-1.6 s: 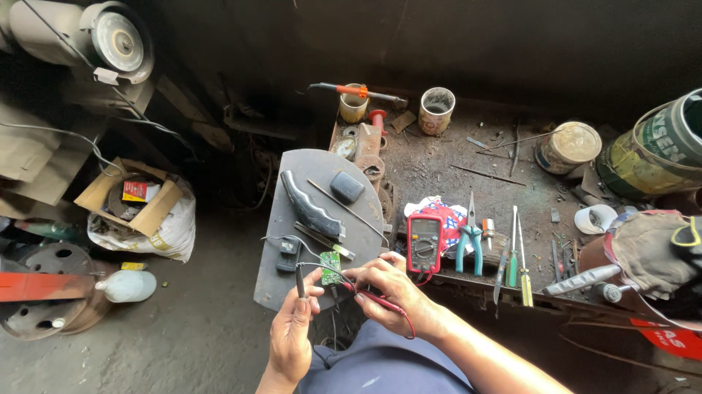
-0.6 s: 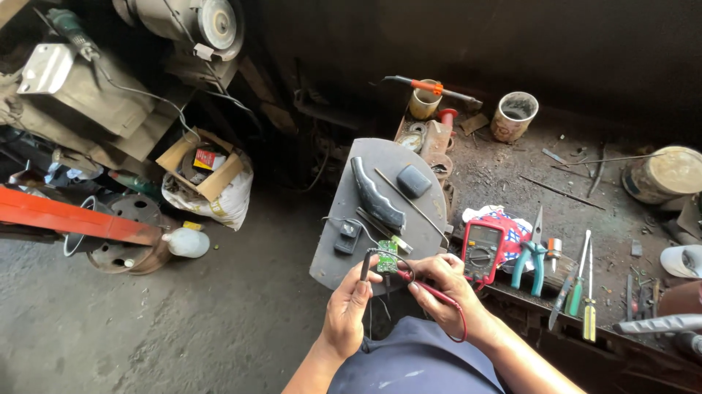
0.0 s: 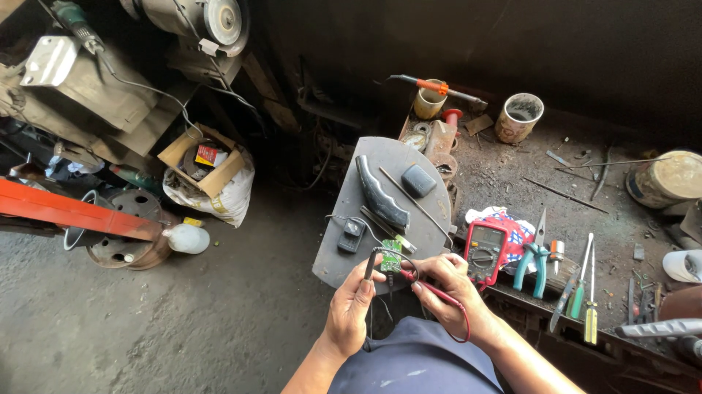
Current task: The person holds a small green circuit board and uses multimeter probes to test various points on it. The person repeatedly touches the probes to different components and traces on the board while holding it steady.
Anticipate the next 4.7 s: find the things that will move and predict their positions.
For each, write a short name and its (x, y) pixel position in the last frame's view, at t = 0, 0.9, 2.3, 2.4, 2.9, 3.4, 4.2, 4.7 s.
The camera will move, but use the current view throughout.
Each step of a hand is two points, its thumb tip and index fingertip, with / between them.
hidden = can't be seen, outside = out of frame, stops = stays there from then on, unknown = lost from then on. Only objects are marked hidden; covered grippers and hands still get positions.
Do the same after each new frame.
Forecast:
red multimeter probe: (433, 289) (455, 340) (444, 293) (441, 291) stops
black multimeter probe: (370, 267) (403, 323) (372, 281) (373, 279) (378, 284) stops
left hand: (367, 282)/(380, 259) (395, 331)/(390, 291) (369, 296)/(376, 268) (370, 296)/(377, 268) (375, 298)/(386, 294) (379, 297)/(387, 298) stops
right hand: (415, 288)/(410, 277) (418, 335)/(404, 321) (420, 290)/(417, 279) (418, 290)/(415, 278) (418, 289)/(412, 279) (414, 290)/(411, 282) (420, 284)/(413, 279) (419, 284)/(413, 279)

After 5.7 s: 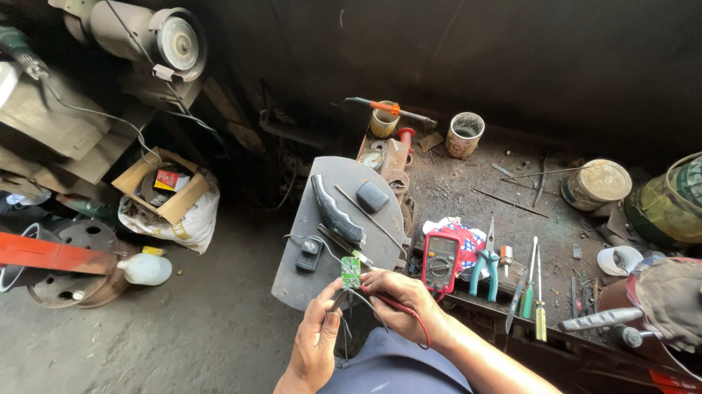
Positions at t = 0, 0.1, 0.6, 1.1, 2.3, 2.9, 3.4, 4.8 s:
red multimeter probe: (389, 301) (389, 301) (389, 301) (440, 286) (511, 372) (473, 261) (462, 259) (462, 259)
black multimeter probe: (337, 302) (337, 302) (336, 302) (321, 309) (311, 364) (309, 372) (312, 353) (474, 247)
left hand: (335, 314)/(342, 312) (334, 314)/(342, 312) (334, 314)/(344, 313) (320, 315)/(325, 297) (325, 373)/(329, 370) (329, 374)/(330, 371) (323, 360)/(325, 350) (284, 282)/(291, 293)
right hand: (369, 298)/(365, 293) (368, 298)/(365, 293) (368, 300)/(365, 293) (428, 273)/(415, 256) (488, 365)/(499, 353) (467, 262)/(474, 254) (461, 268)/(464, 249) (357, 285)/(368, 275)

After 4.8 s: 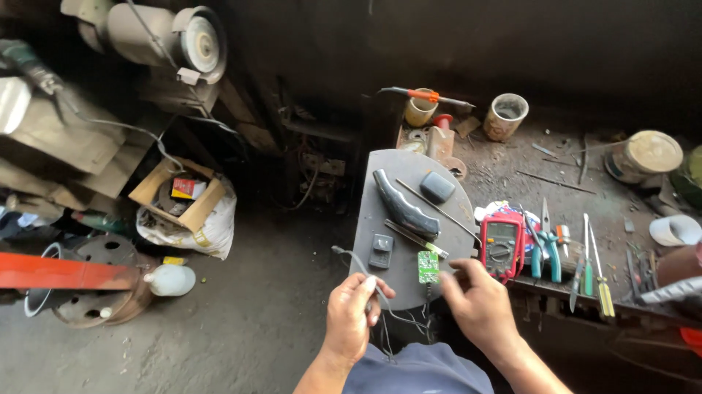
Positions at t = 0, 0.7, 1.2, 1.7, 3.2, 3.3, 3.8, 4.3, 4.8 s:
small green circuit board with cable: (428, 267) (490, 278) (459, 293) (454, 304) (496, 338) (497, 339) (504, 341) (501, 337) (497, 335)
left hand: (372, 281)/(382, 292) (308, 314)/(315, 322) (361, 342)/(357, 349) (396, 328)/(402, 340) (475, 324)/(512, 317) (473, 324)/(510, 319) (475, 328)/(503, 320) (471, 324)/(505, 324) (467, 324)/(498, 320)
right hand: (443, 278)/(449, 267) (480, 294)/(497, 272) (450, 315)/(462, 288) (453, 332)/(456, 297) (507, 367)/(497, 330) (513, 370)/(501, 335) (542, 340)/(525, 311) (538, 367)/(526, 352) (535, 365)/(524, 349)

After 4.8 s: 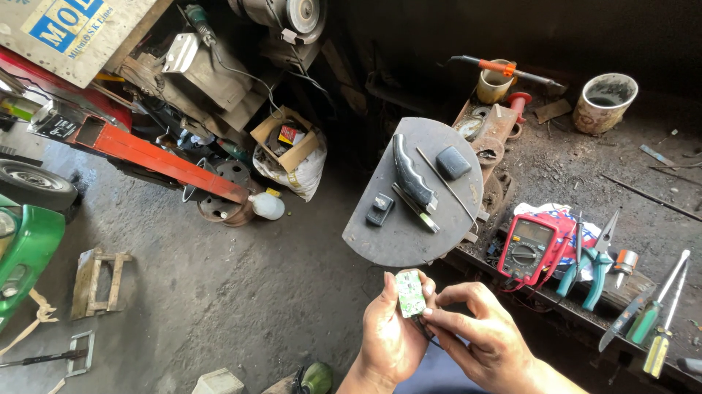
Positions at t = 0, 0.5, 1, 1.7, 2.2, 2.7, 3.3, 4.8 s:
small green circuit board with cable: (410, 293) (413, 294) (420, 300) (426, 297) (424, 291) (429, 294) stops
left hand: (385, 274)/(423, 285) (389, 271)/(426, 286) (401, 286)/(427, 280) (410, 288)/(436, 279) (401, 274)/(434, 276) (409, 282)/(438, 278) (401, 274)/(433, 275) (410, 274)/(439, 277)
right hand: (435, 332)/(425, 312) (435, 334)/(426, 316) (429, 313)/(432, 314) (431, 308)/(436, 310) (432, 306)/(439, 310) (433, 307)/(442, 309) (438, 306)/(444, 311) (438, 310)/(436, 307)

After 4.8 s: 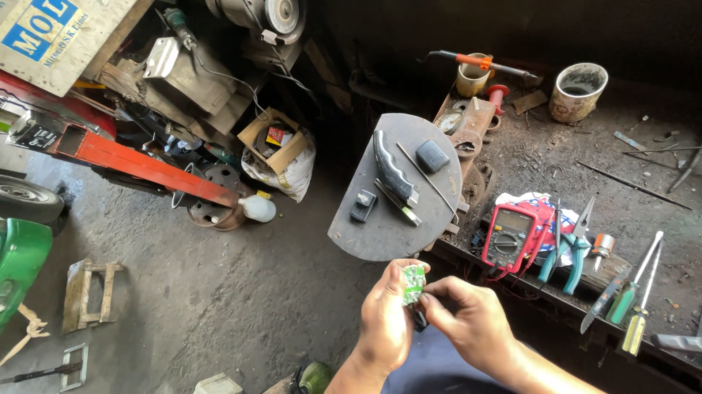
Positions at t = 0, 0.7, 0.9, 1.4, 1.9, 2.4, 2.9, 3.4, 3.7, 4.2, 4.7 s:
right hand: (421, 301)/(420, 299) (422, 304)/(420, 302) (422, 303)/(418, 301) (432, 297)/(427, 301) (424, 294)/(426, 299) (422, 297)/(423, 303) (423, 298)/(424, 302) (444, 291)/(428, 266) (442, 291)/(426, 259) (436, 289)/(419, 266) (426, 298)/(406, 271)

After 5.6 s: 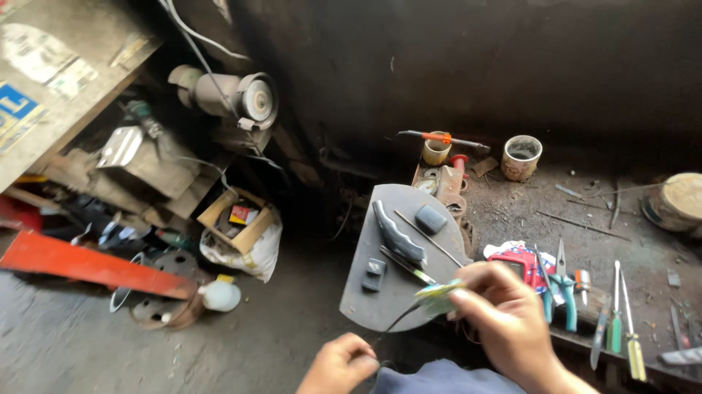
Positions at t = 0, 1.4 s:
small green circuit board with cable: (438, 294) (417, 290)
left hand: (373, 363)/(373, 359) (345, 239)/(350, 236)
right hand: (454, 297)/(462, 290) (410, 305)/(434, 285)

